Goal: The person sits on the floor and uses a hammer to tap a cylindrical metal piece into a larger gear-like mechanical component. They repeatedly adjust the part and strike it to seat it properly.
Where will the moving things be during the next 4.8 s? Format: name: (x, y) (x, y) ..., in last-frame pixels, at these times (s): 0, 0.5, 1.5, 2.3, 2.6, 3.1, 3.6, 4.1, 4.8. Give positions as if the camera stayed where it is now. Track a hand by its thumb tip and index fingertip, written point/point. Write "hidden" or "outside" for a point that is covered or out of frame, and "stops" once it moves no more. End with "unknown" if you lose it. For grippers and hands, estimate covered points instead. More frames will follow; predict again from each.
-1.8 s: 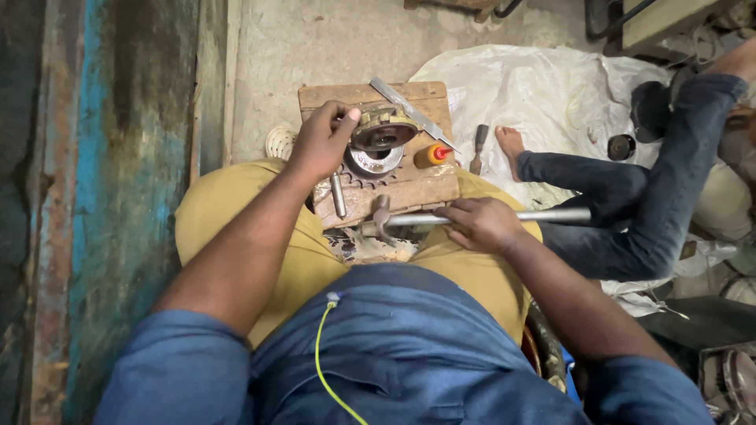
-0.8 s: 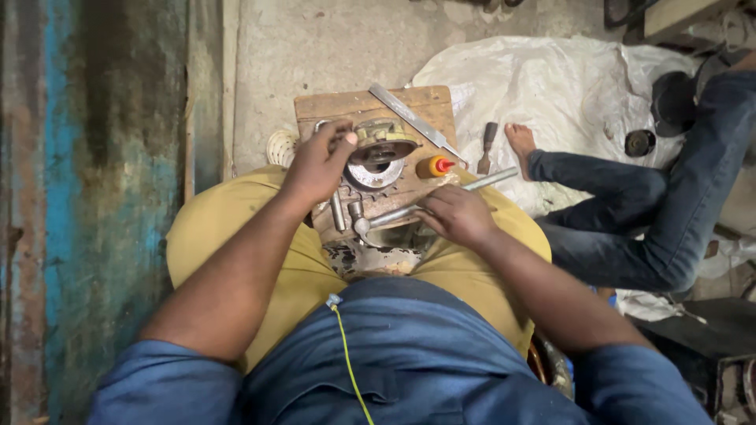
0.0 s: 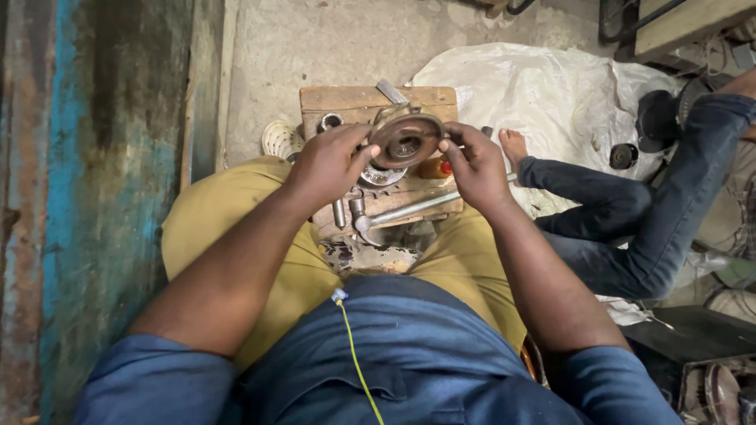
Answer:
round rusty metal housing: (405, 139) (411, 144) (412, 147) (414, 145) (407, 150) (386, 141) (383, 140) (391, 138) (393, 141)
left hand: (377, 151)/(372, 132) (385, 144)/(386, 152) (377, 145)/(380, 155) (391, 157)/(402, 159) (390, 170)/(384, 167) (364, 142)/(372, 110) (368, 144)/(373, 120) (365, 151)/(368, 126) (361, 150)/(376, 127)
right hand: (442, 145)/(443, 129) (449, 138)/(439, 119) (459, 132)/(447, 121) (441, 144)/(454, 102) (429, 142)/(422, 106) (403, 134)/(394, 108) (395, 137)/(388, 116) (398, 219)/(393, 208) (321, 215)/(325, 204)

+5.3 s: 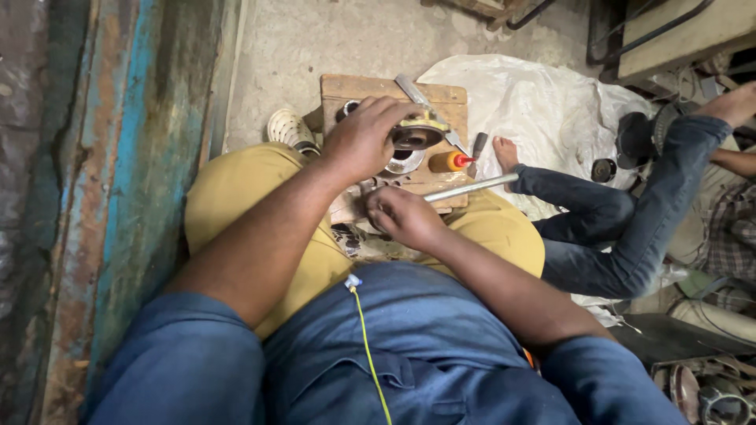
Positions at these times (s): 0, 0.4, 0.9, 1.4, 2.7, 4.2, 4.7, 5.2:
claw hammer with steel handle: (439, 195) (439, 195) (439, 195) (439, 195) (424, 201) (557, 196) (517, 200) (506, 249)
cylindrical steel punch: (367, 189) (451, 146) (429, 142) (430, 144) (433, 142) (429, 141) (424, 143) (407, 138)
left hand: (385, 141)/(418, 109) (403, 145)/(417, 124) (399, 129)/(418, 117) (404, 148)/(420, 132) (423, 154)/(428, 133) (417, 151)/(425, 133) (417, 153)/(427, 132) (404, 151)/(412, 123)
right hand: (370, 211)/(372, 199) (438, 164)/(457, 134) (421, 148)/(434, 132) (420, 148)/(436, 142) (419, 203)/(423, 190) (525, 208)/(532, 188) (516, 226)/(522, 200) (505, 270)/(509, 249)

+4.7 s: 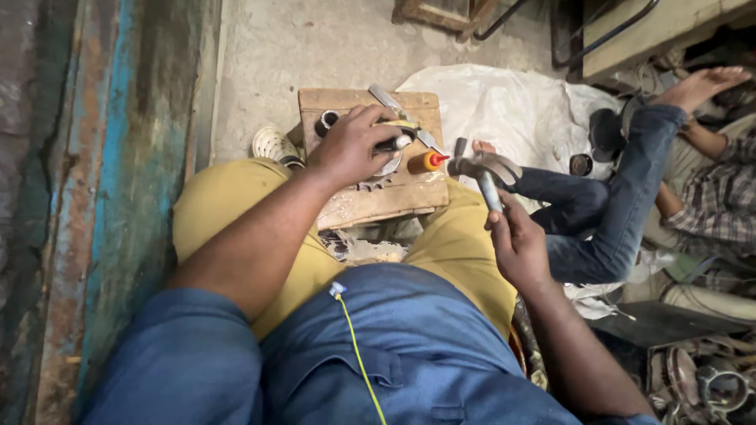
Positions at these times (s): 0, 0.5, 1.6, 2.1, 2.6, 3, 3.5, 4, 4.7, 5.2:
claw hammer with steel handle: (488, 189) (484, 239) (467, 248) (466, 248) (461, 229) (430, 202) (442, 252) (472, 234) (469, 252) (467, 252)
cylindrical steel punch: (397, 143) (375, 138) (381, 149) (384, 152) (386, 150) (389, 151) (388, 150) (377, 143) (371, 141) (371, 136)
left hand: (393, 154)/(401, 134) (380, 154)/(386, 127) (385, 160)/(388, 142) (388, 162)/(392, 140) (390, 160)/(397, 132) (382, 163)/(399, 137) (384, 166)/(395, 140) (389, 154)/(389, 130) (378, 154)/(377, 134) (377, 153)/(376, 132)
right hand: (492, 215)/(495, 191) (489, 261)/(491, 241) (473, 266)/(477, 247) (473, 266)/(475, 248) (464, 245)/(469, 221) (441, 227)/(438, 197) (447, 244)/(444, 232) (475, 253)/(477, 230) (470, 266)/(471, 245) (469, 264)/(470, 243)

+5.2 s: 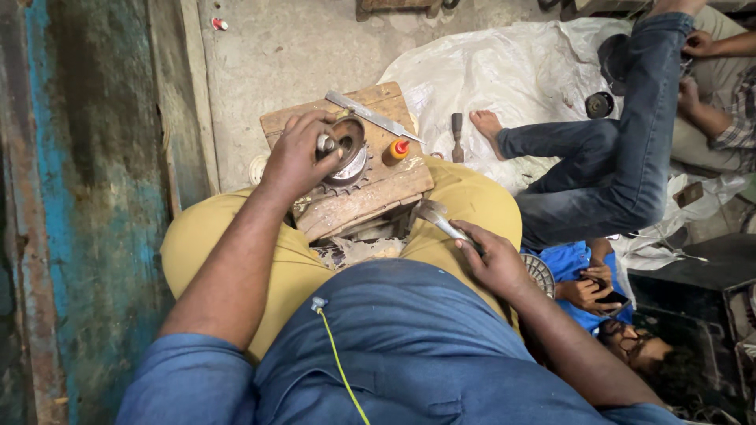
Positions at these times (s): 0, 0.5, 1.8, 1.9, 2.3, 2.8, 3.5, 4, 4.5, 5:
claw hammer with steel handle: (454, 231) (452, 231) (432, 181) (430, 181) (415, 174) (372, 164) (394, 176) (457, 204) (447, 209) (445, 209)
right hand: (459, 244)/(456, 222) (458, 243)/(456, 221) (443, 201)/(439, 174) (443, 202)/(438, 176) (429, 196)/(425, 169) (387, 184)/(372, 156) (417, 192)/(403, 168) (471, 227)/(468, 203) (461, 230)/(457, 206) (458, 229)/(454, 205)

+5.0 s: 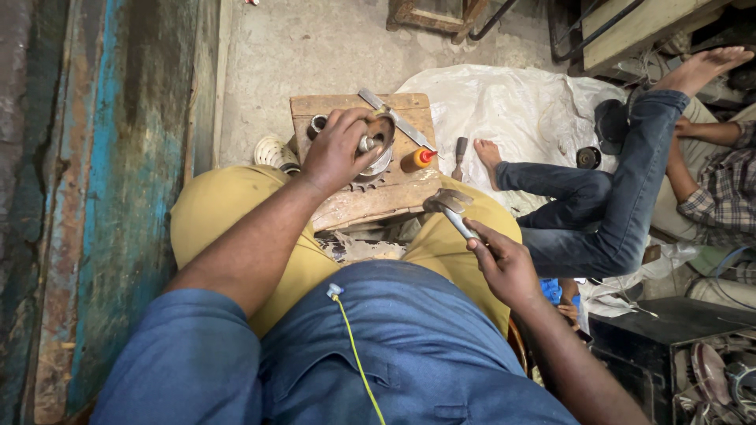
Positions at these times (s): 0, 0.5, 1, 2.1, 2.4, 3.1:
claw hammer with steel handle: (458, 223) (412, 194) (405, 205) (466, 243) (472, 238) (466, 239)
round rusty metal housing: (378, 132) (379, 131) (376, 131) (373, 140) (371, 140) (367, 143)
cylindrical steel punch: (366, 143) (364, 143) (366, 144) (347, 136) (342, 129) (345, 116)
left hand: (379, 152)/(366, 133) (370, 154)/(367, 135) (378, 155)/(369, 136) (359, 147)/(358, 121) (355, 137)/(356, 114) (367, 124)/(353, 111)
right hand: (468, 244)/(467, 221) (421, 213)/(408, 185) (414, 207)/(400, 191) (475, 263)/(474, 244) (478, 258)/(477, 240) (472, 258)/(470, 240)

